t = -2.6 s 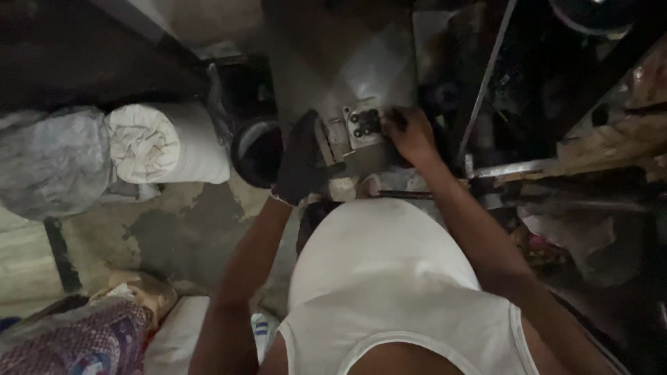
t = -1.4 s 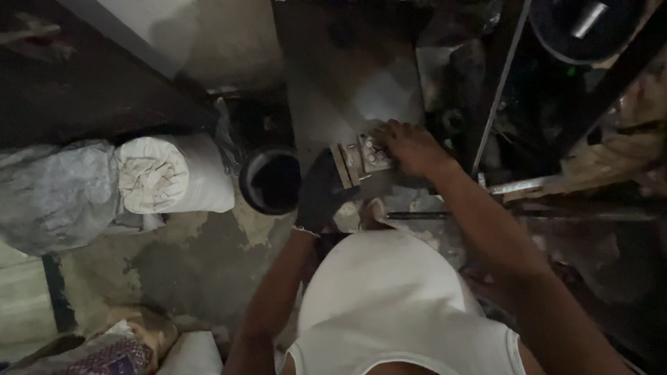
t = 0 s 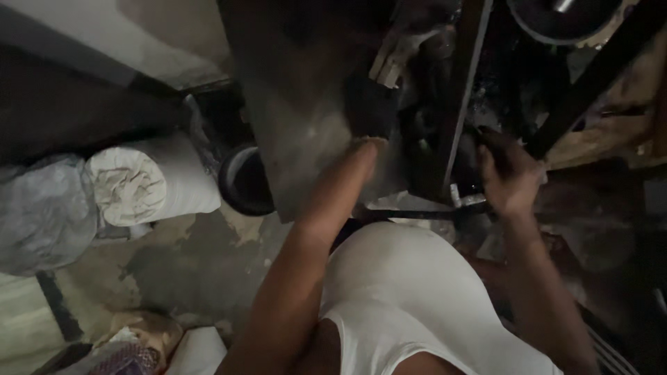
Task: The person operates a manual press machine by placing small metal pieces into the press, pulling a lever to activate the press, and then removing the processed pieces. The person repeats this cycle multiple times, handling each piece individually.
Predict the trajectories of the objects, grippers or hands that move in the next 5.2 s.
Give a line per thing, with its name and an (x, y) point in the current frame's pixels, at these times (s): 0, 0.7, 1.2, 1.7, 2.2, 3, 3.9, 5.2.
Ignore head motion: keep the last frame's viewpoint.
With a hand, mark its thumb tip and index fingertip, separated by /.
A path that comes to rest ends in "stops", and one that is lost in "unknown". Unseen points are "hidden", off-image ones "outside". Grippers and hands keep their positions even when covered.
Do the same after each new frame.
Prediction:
small metal mold: (390, 60) (404, 35) (422, 31) (441, 26) stops
long steel crossbar handle: (464, 216) (464, 216) (464, 216) (493, 215) (430, 218) (453, 214) (455, 210) (427, 194)
short black control lever: hidden (617, 116) (617, 116) (617, 116) (617, 116) (617, 116) (617, 116) (603, 54)
thin black-handled screwdriver: (482, 138) (488, 137) (499, 136) hidden hidden hidden hidden hidden
left hand: (398, 84)/(379, 79) (395, 51)/(385, 38) (420, 49)/(408, 50) (354, 142)/(355, 127) (319, 196)/(318, 183) (381, 242)/(375, 232) (358, 253)/(348, 247) (377, 229)/(364, 230)
right hand: (485, 149)/(491, 137) (481, 153)/(485, 149) (495, 151)/(500, 150) (601, 245)/(616, 228) (469, 205)/(473, 193) outside (626, 161)/(594, 154) (595, 52)/(603, 34)

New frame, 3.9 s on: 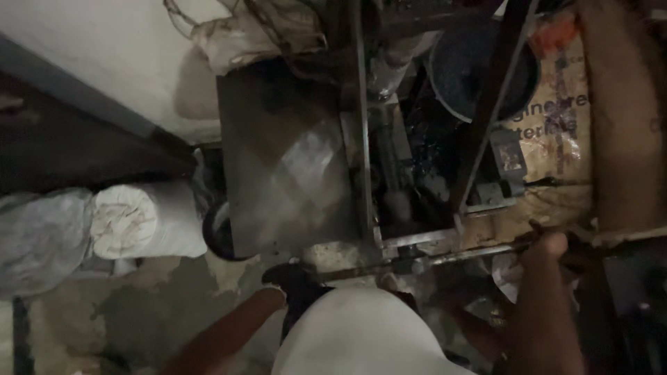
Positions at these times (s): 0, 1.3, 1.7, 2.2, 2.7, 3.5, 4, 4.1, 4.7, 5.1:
long steel crossbar handle: (415, 265) (394, 248) (399, 249) (402, 249) (403, 248) (404, 253) (404, 251) (403, 252) (407, 248) (408, 250)
short black control lever: (540, 182) (525, 129) (520, 128) (523, 129) (522, 127) (524, 130) (527, 129) (528, 131) (539, 131) hidden
left hand: (303, 292)/(296, 287) (330, 273)/(318, 274) (337, 273)/(327, 269) (336, 273)/(324, 272) (335, 271)/(322, 273) (339, 275)/(323, 278) (340, 277)/(324, 277) (340, 277)/(323, 276) (338, 271)/(324, 272) (329, 271)/(319, 275)
right hand: (567, 225)/(539, 217) (515, 126)/(521, 112) (515, 126)/(516, 117) (521, 128)/(520, 120) (516, 129)/(518, 120) (520, 128)/(519, 119) (522, 129)/(523, 120) (523, 130)/(525, 119) (538, 123)/(533, 116) (555, 117)/(551, 106)

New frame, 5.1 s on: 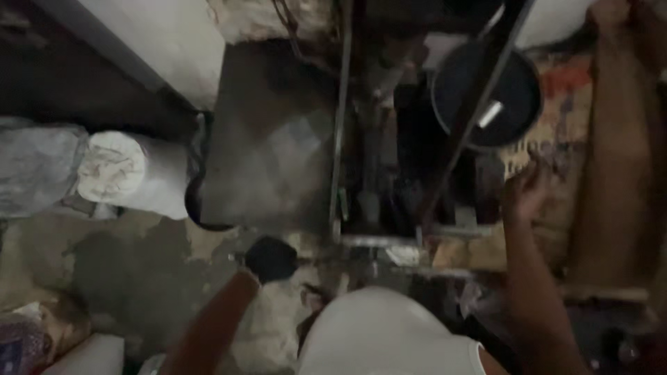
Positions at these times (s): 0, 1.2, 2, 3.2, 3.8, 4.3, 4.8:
long steel crossbar handle: (375, 269) (374, 255) (377, 277) (398, 279) (399, 282) (384, 274) (403, 280)
left hand: (289, 267)/(278, 268) (288, 266)/(277, 256) (277, 267)/(265, 261) (261, 269)/(251, 267) (264, 267)/(254, 267) (266, 264)/(254, 259) (270, 268)/(261, 266)
right hand: (532, 163)/(533, 153) (514, 227)/(516, 221) (419, 112)/(420, 107) (531, 266)/(516, 265) (586, 239)/(577, 233) (577, 184)/(594, 176) (569, 271)/(545, 270)

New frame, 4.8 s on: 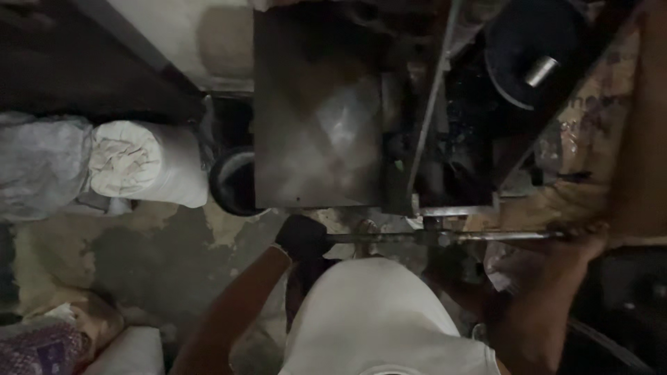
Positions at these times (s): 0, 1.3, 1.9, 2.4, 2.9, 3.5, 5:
small metal mold: hidden hidden hidden (409, 76) (384, 84) (322, 165) (339, 175)
long steel crossbar handle: (436, 237) (432, 238) (468, 242) (441, 250) stops
left hand: (326, 247)/(315, 246) (308, 202)/(311, 193) (320, 185)/(324, 178) (401, 84)/(392, 69) (375, 103)/(369, 83) (321, 187)/(302, 154) (338, 189)/(340, 141)
right hand: (620, 215)/(596, 216) (405, 231)/(412, 225) (571, 206)/(576, 205) (448, 66)/(448, 68) (463, 77)/(463, 77) (448, 179)/(454, 174) (453, 174)/(454, 172)

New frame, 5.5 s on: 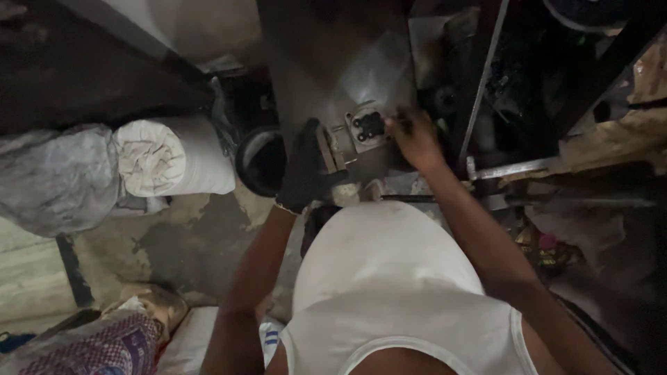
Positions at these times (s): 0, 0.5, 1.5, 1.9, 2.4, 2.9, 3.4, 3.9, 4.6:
small metal mold: (352, 135) (346, 130) (345, 137) (344, 138) (342, 131) (414, 33) (439, 9) (440, 5) (467, 0)
thin black-handled screwdriver: (398, 123) (386, 84) hidden hidden (417, 139) (512, 111) (520, 109) (515, 111) (537, 118)
left hand: (348, 176)/(314, 123) (344, 174)/(310, 125) (345, 164)/(322, 124) (339, 157)/(325, 118) (356, 147)/(339, 125) (419, 61)/(405, 48) (415, 37)/(407, 18) (426, 30)/(414, 20) (418, 61)/(416, 45)
right hand: (389, 124)/(397, 114) (388, 65)/(393, 68) (381, 156)/(364, 110) (360, 162)/(357, 111) (427, 152)/(428, 133) (512, 123)/(517, 115) (506, 129)/(511, 126) (507, 127)/(514, 140) (545, 137)/(550, 127)

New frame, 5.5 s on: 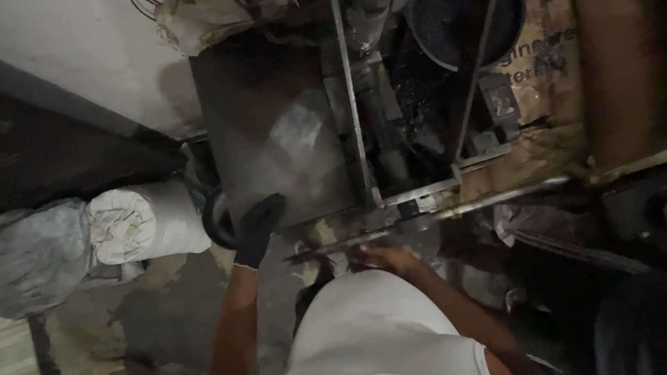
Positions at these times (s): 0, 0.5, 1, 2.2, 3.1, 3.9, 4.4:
long steel crossbar handle: (427, 219) (419, 213) (420, 228) (404, 212) (395, 210) (403, 211) (404, 213)
short black control lever: (536, 124) (536, 124) (536, 124) (536, 124) (509, 75) stops
left hand: (278, 209)/(280, 200) (326, 234)/(330, 213) (345, 249)/(341, 245) (339, 233)/(334, 234) (341, 236)/(333, 237) (351, 237)/(340, 232) (347, 237)/(335, 236)
right hand: (373, 246)/(367, 242) (591, 182)/(600, 168) (612, 188)/(604, 184) (550, 139)/(551, 139) (498, 73)/(498, 61) stops

